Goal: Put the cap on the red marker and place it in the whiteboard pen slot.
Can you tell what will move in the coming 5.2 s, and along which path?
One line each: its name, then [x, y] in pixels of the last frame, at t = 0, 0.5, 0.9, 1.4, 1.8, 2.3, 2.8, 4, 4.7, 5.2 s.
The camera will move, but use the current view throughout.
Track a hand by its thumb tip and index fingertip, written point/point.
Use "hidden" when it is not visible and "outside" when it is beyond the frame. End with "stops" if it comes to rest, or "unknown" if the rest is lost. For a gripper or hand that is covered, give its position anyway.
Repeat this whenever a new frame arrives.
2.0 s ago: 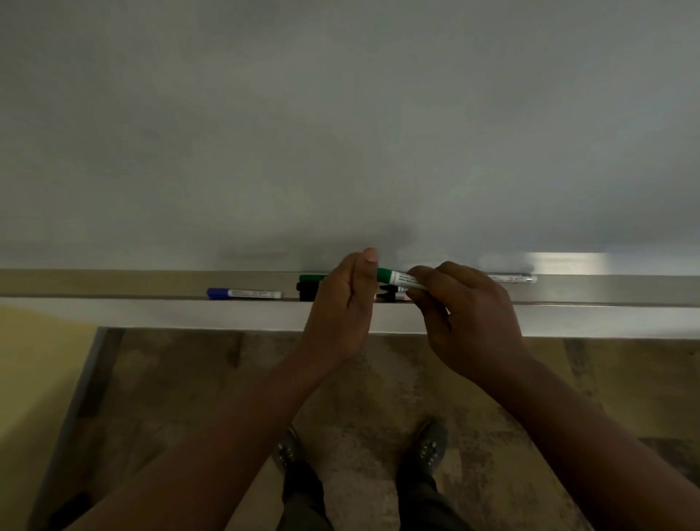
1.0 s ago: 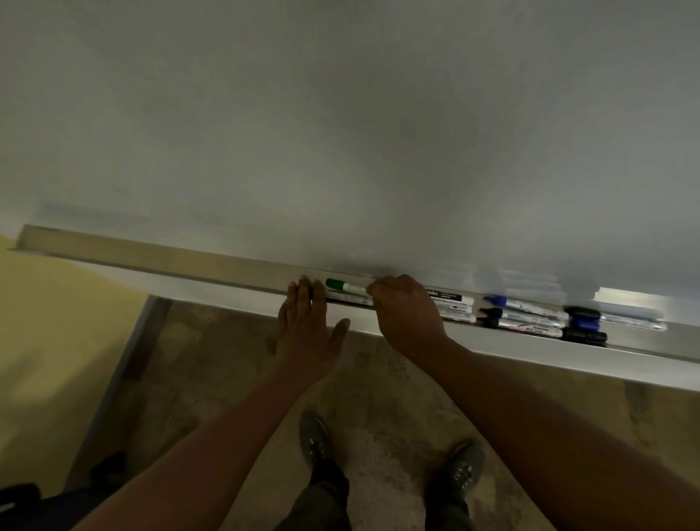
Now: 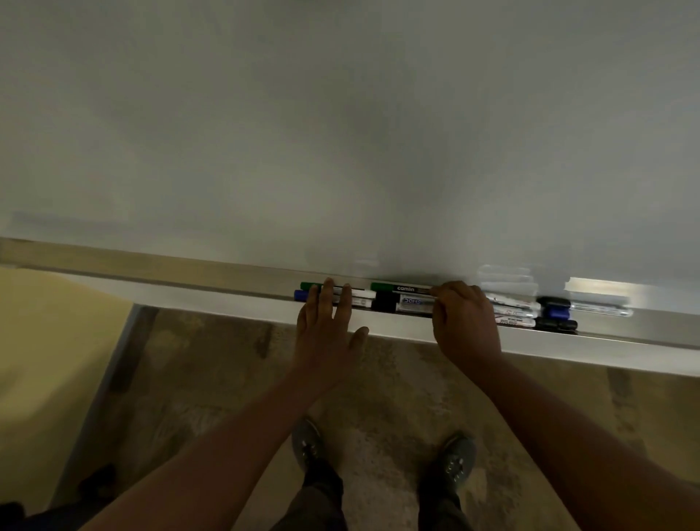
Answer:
black marker with red print: [509, 311] [509, 311] [509, 311] [509, 311] [509, 311] [509, 311] hidden [647, 347] [627, 355] [595, 350]
blue marker with white barrel: [507, 301] [507, 301] [507, 301] [507, 301] [507, 301] [507, 301] [513, 302] [525, 316] stops
black-capped white marker: [585, 307] [585, 307] [585, 307] [572, 306] [585, 309] [588, 310] [602, 315] stops
black marker cap: [547, 324] [547, 324] [547, 324] [547, 324] [547, 324] [547, 324] [547, 324] hidden [566, 324] [550, 331]
left hand: [364, 326]/[346, 284] [389, 325]/[377, 284] [461, 344]/[463, 313] [532, 347]/[549, 326] [529, 347]/[553, 321] [533, 342]/[556, 311] [481, 336]/[502, 320] [564, 337]/[571, 319] [565, 323]/[580, 320] [546, 326]/[560, 316]
right hand: [443, 306]/[435, 296] [454, 322]/[442, 300] [549, 332]/[548, 317] [615, 327]/[599, 310] [614, 330]/[616, 324] [619, 329]/[619, 318] [596, 334]/[586, 322] [648, 373]/[645, 371] [628, 370]/[619, 362] [589, 365]/[583, 352]

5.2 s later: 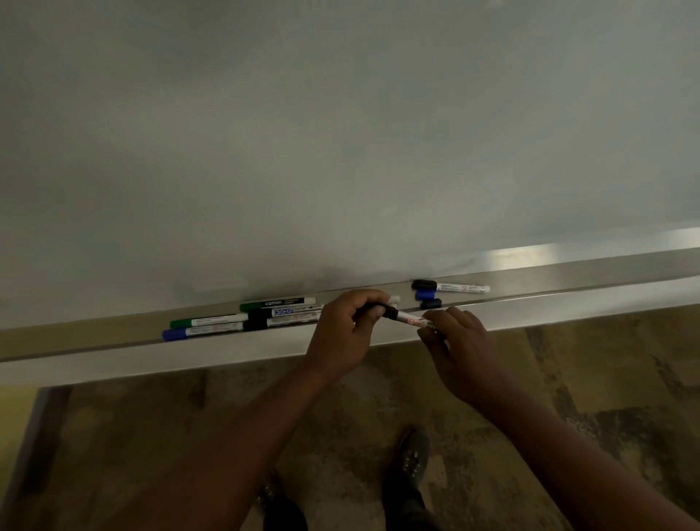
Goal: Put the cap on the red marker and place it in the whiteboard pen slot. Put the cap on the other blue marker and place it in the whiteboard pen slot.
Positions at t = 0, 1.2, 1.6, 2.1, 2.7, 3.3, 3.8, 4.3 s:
black marker with red print: [410, 319] [361, 302] [357, 288] [359, 294] stops
black marker with white barrel: hidden hidden hidden [357, 303] [380, 309] [486, 294] [473, 306] [426, 305]
black marker cap: [385, 311] [345, 305] [338, 294] [337, 301] stops
black marker cap: [431, 303] hidden hidden hidden hidden [436, 301] [429, 301] [405, 303]
left hand: [379, 308]/[387, 296] [341, 310]/[349, 296] [326, 307]/[336, 290] [342, 316]/[336, 315] [369, 321]/[365, 311] [427, 307]/[430, 298] [428, 304]/[429, 297] [404, 298]/[409, 297]
right hand: [422, 333]/[420, 323] [393, 310]/[376, 293] [391, 313]/[384, 301] [376, 319]/[378, 303] [397, 329]/[392, 311] [490, 310]/[487, 312] [478, 320]/[476, 314] [432, 317]/[430, 307]

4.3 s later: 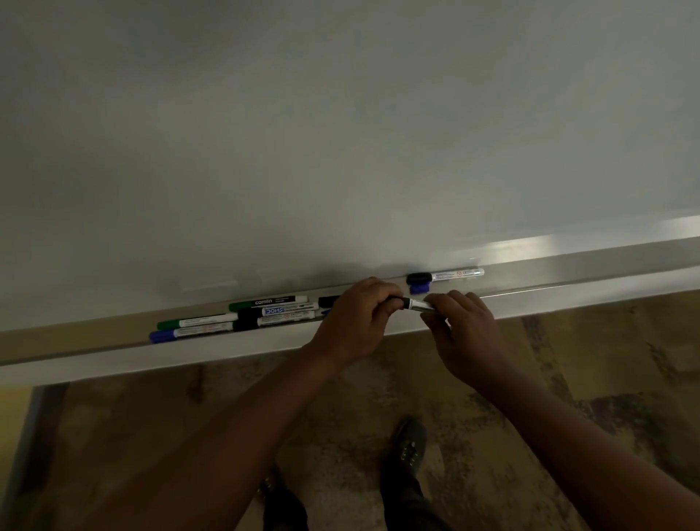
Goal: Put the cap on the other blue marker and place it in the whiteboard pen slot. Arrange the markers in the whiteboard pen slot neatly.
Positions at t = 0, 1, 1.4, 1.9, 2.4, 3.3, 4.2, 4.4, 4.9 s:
black marker with white barrel: [420, 305] [361, 300] [362, 286] stops
blue marker with white barrel: [353, 303] [353, 303] [353, 303] [358, 307] [456, 301] [444, 302] [366, 291] [361, 294] [364, 311]
black marker cap: [399, 302] [340, 302] [334, 289] stops
blue marker cap: [419, 288] [419, 288] [419, 288] [419, 288] [418, 298] [405, 301] [339, 291] [336, 293] [345, 312]
left hand: [397, 297]/[403, 295] [334, 303]/[343, 297] [318, 304]/[332, 285] [327, 314]/[330, 301] [404, 308]/[402, 297] [406, 302]/[403, 291] [314, 259]/[330, 308] [306, 263]/[328, 308] [346, 316]/[354, 304]
right hand: [426, 315]/[425, 305] [386, 312]/[371, 290] [391, 304]/[386, 294] [372, 315]/[372, 298] [461, 312]/[466, 306] [458, 313]/[459, 302] [378, 291]/[375, 276] [370, 298]/[371, 287] [380, 324]/[372, 304]

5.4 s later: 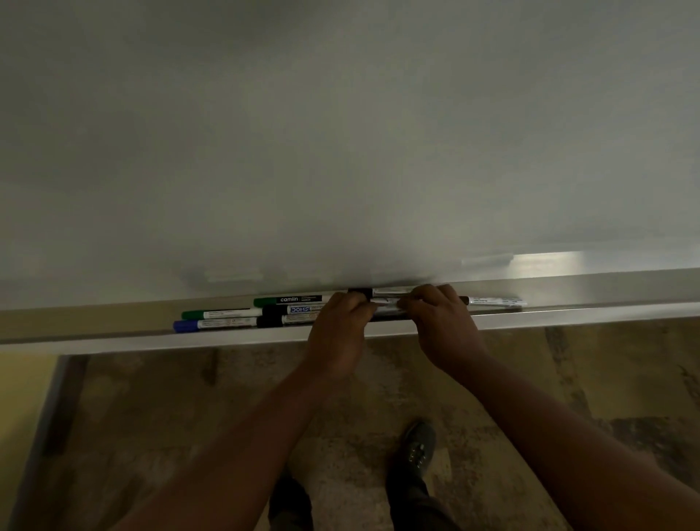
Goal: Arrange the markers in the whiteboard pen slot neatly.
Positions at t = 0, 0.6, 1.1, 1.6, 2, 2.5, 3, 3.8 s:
black-capped white marker: [489, 301] [497, 301] [472, 303] [409, 299] [316, 315] [183, 309] [212, 310] [221, 310]
left hand: [354, 332]/[371, 308] [361, 321]/[370, 298] [335, 326]/[327, 299] [351, 317]/[342, 290] [293, 310]/[297, 299] [153, 300]/[150, 303] [211, 303]/[189, 307] [221, 307]/[192, 305]
right hand: [419, 317]/[403, 302] [442, 310]/[438, 296] [482, 306]/[472, 295] [430, 304]/[420, 293] [358, 320]/[344, 301] [409, 308]/[407, 286] [405, 298]/[429, 282] [411, 296]/[425, 285]

